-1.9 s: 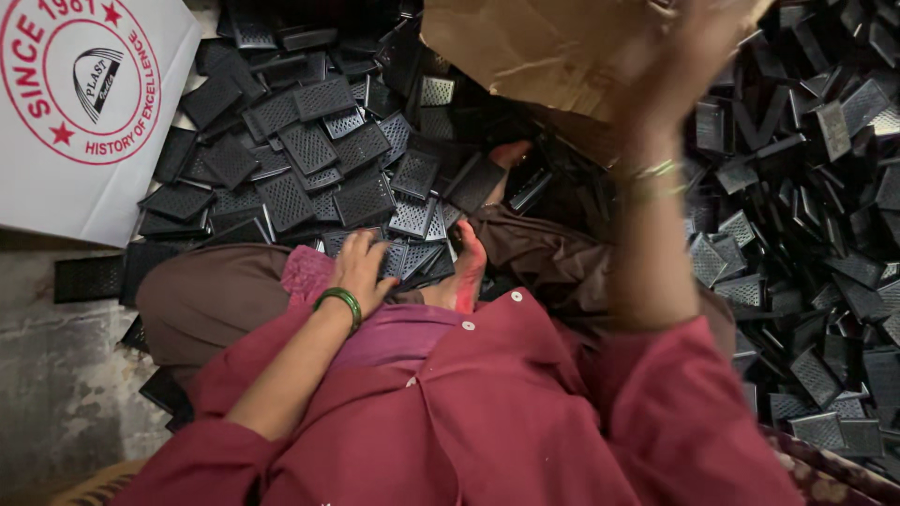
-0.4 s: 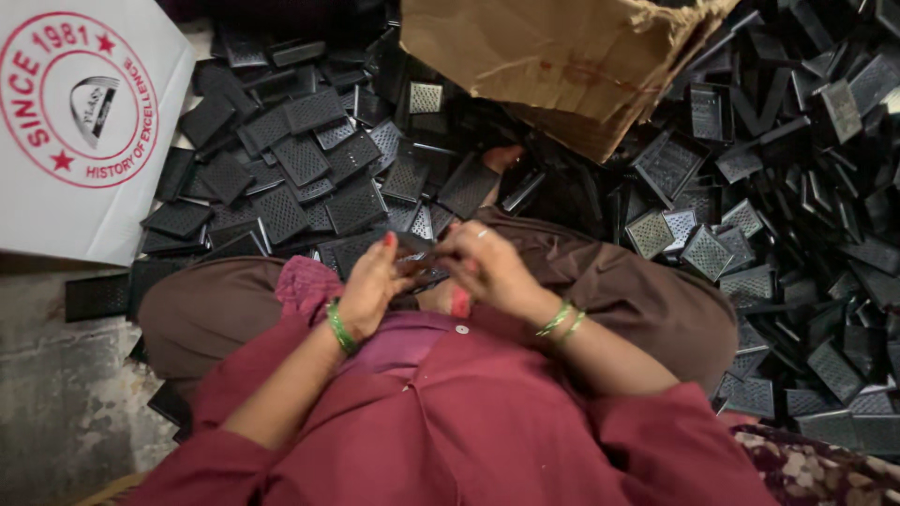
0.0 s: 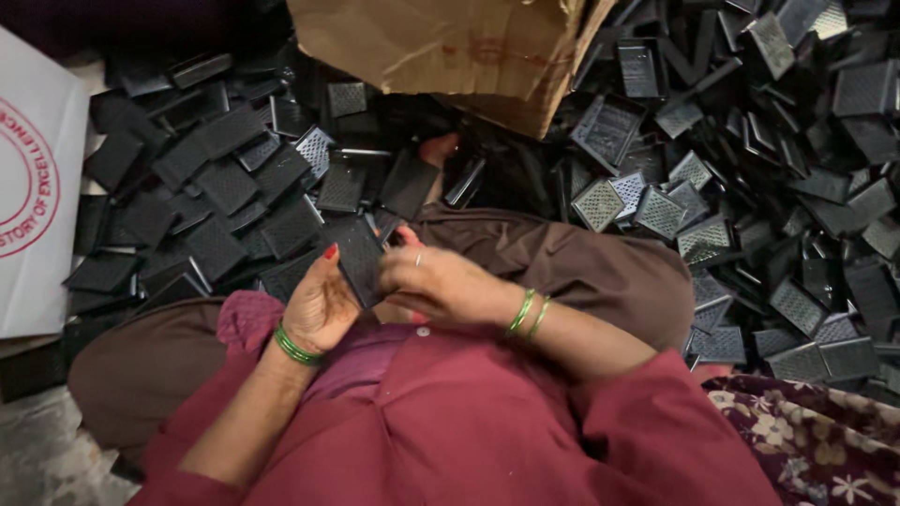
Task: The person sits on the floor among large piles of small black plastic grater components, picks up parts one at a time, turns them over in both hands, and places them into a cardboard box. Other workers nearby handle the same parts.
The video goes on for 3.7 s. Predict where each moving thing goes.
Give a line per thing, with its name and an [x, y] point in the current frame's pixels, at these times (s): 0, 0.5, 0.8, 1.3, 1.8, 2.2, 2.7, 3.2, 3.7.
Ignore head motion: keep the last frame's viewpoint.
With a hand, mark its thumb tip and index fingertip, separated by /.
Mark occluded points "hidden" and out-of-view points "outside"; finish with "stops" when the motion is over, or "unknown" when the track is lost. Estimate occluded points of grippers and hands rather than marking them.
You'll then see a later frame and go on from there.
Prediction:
black perforated plastic grater panel: [360, 261] [340, 276] [349, 274] [348, 279] [362, 290] [371, 280] [349, 260] [343, 261] [305, 260]
black plastic grater shell: hidden hidden [663, 116] [627, 97] [396, 257] [337, 274] [312, 270] [309, 271] [271, 269]
left hand: [332, 252]/[366, 245] [310, 283]/[316, 265] [311, 292]/[313, 268] [314, 297]/[313, 266] [306, 308]/[320, 274] [337, 305]/[326, 267] [335, 311]/[304, 256] [320, 306]/[297, 256] [240, 270]/[266, 267]
right hand: [401, 294]/[390, 272] [619, 134]/[644, 126] [637, 121]/[680, 111] [634, 119]/[660, 103] [395, 234]/[404, 222] [339, 284]/[353, 254] [324, 292]/[312, 246] [319, 286]/[313, 248] [293, 331]/[280, 272]

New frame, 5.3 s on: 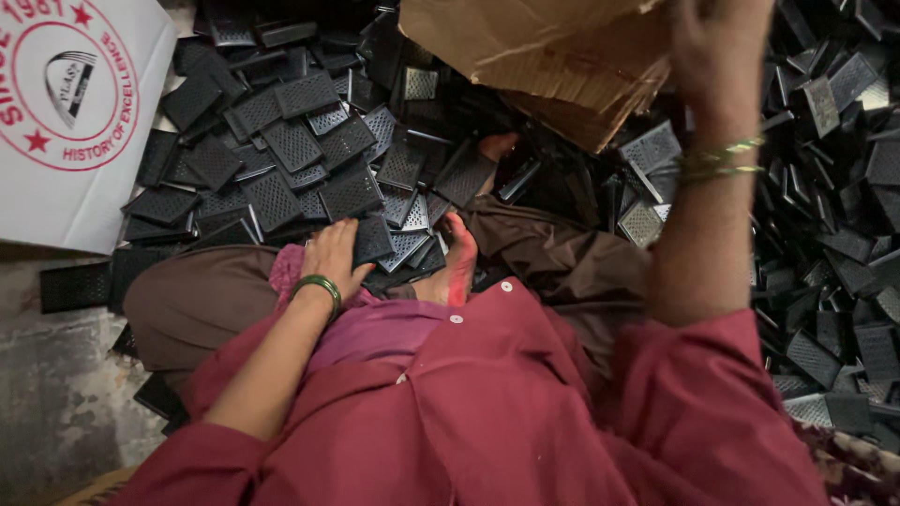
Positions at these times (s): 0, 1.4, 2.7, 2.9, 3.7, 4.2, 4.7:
black perforated plastic grater panel: [370, 239] [347, 180] [422, 221] [408, 208] [415, 205] [414, 213] [422, 206]
black plastic grater shell: hidden [681, 107] [444, 202] [444, 201] [426, 201] [422, 209] [432, 202]
left hand: [369, 267]/[350, 218] [364, 197]/[341, 164] [423, 246]/[415, 200] [412, 234]/[405, 194] [420, 248]/[414, 205] [410, 242]/[403, 205] [415, 230]/[410, 200]
right hand: outside [670, 132]/[680, 113] [450, 203]/[435, 176] [455, 211]/[447, 164] [441, 232]/[437, 166] [439, 236]/[431, 173] [446, 236]/[444, 165]

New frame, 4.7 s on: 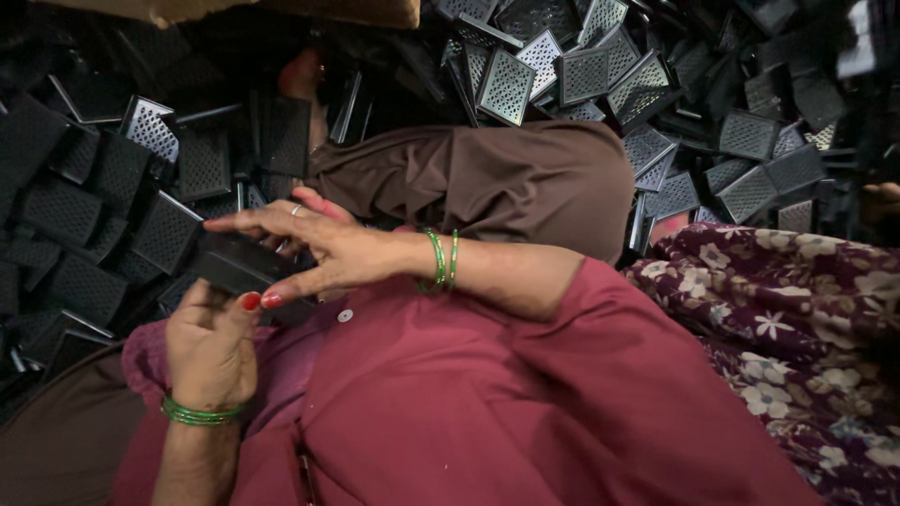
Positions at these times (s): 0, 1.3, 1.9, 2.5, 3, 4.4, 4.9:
black perforated plastic grater panel: [236, 275] [243, 279] [244, 274] [210, 279] [248, 320] [227, 306] hidden
black plastic grater shell: [246, 263] [251, 267] [254, 262] [236, 272] [253, 307] [226, 298] hidden
left hand: [253, 296]/[235, 259] [251, 298]/[222, 252] [252, 297]/[228, 251] [218, 268]/[170, 254] [190, 278]/[192, 295] [155, 292]/[173, 303] [194, 288]/[172, 293]
right hand: [271, 308]/[220, 226] [273, 309]/[220, 219] [273, 311]/[223, 217] [260, 335]/[229, 262] [285, 333]/[265, 299] [260, 315]/[248, 302] outside

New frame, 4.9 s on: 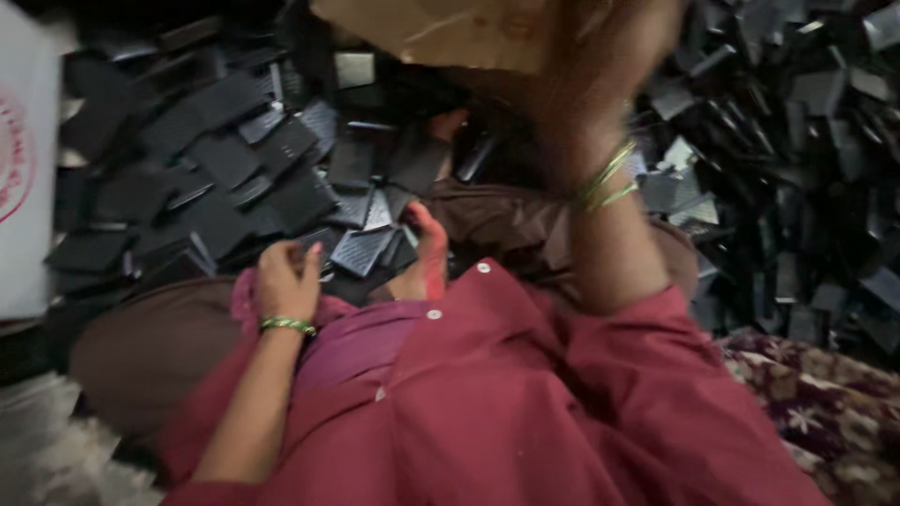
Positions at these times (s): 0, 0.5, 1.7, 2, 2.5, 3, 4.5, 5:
black perforated plastic grater panel: [360, 250] [360, 250] [363, 245] [376, 210] [322, 228] [435, 236] [452, 266] [458, 274]
black plastic grater shell: [643, 52] [643, 52] [653, 42] [650, 38] [638, 87] [469, 215] [481, 241] [485, 250]
left hand: [320, 247]/[296, 246] [368, 275]/[328, 244] [380, 266]/[345, 238] [387, 237]/[374, 216] [362, 261]/[320, 202] [456, 290]/[421, 221] [475, 314]/[445, 248] [481, 322]/[448, 262]

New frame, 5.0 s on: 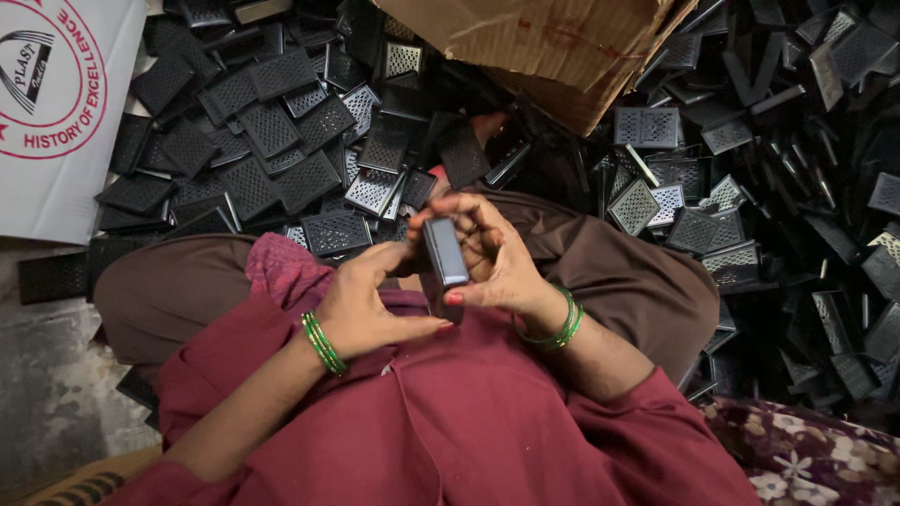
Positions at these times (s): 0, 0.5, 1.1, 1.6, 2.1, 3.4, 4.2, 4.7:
black perforated plastic grater panel: [436, 275] [443, 275] [416, 246] [397, 236] [393, 247] hidden hidden hidden
black plastic grater shell: [447, 253] [458, 247] [426, 235] [402, 229] [397, 238] hidden hidden hidden
black perforated plastic grater panel: [370, 190] [370, 190] [370, 190] [370, 190] [370, 190] [372, 184] [350, 193] [347, 189]
black plastic grater shell: [647, 126] [647, 126] [647, 126] [647, 126] [647, 126] [647, 126] [640, 119] [613, 109]
left hand: [442, 325]/[422, 260] [450, 325]/[438, 246] [414, 252]/[386, 220] [377, 221]/[355, 230] [363, 212]/[346, 240] [392, 207]/[353, 172] [353, 222]/[329, 193] [317, 210]/[347, 185]
right hand: [453, 300]/[437, 204] [462, 288]/[442, 201] [436, 241]/[430, 196] [396, 283]/[392, 256] [392, 285]/[404, 270] unknown

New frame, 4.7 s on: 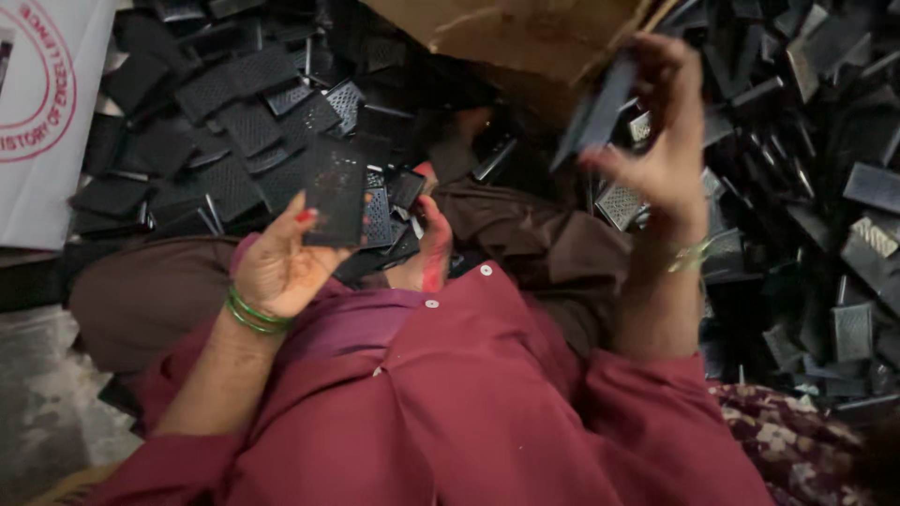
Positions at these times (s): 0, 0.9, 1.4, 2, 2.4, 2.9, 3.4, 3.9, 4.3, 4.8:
black perforated plastic grater panel: [335, 193] [382, 228] [390, 242] [392, 265] [348, 248] [374, 253] [388, 233] [367, 230] [365, 232] [378, 247]
black plastic grater shell: [599, 110] [399, 225] [404, 239] [403, 262] [382, 246] [388, 250] [400, 218] [378, 219] [388, 220] [391, 241]
left hand: [305, 215]/[335, 189] [385, 271]/[383, 204] [394, 291]/[398, 230] [372, 220]/[416, 231] [317, 195]/[369, 211] [350, 211]/[397, 198] [380, 244]/[373, 200] [386, 276]/[359, 190] [390, 286]/[356, 198] [395, 300]/[356, 207]
right hand: [577, 159]/[637, 55] [411, 306]/[392, 170] [414, 315]/[391, 183] [400, 335]/[378, 182] [381, 330]/[370, 160] [374, 324]/[360, 172] [379, 277]/[374, 167] [403, 284]/[367, 177] [409, 281]/[377, 184] [414, 299]/[383, 199]

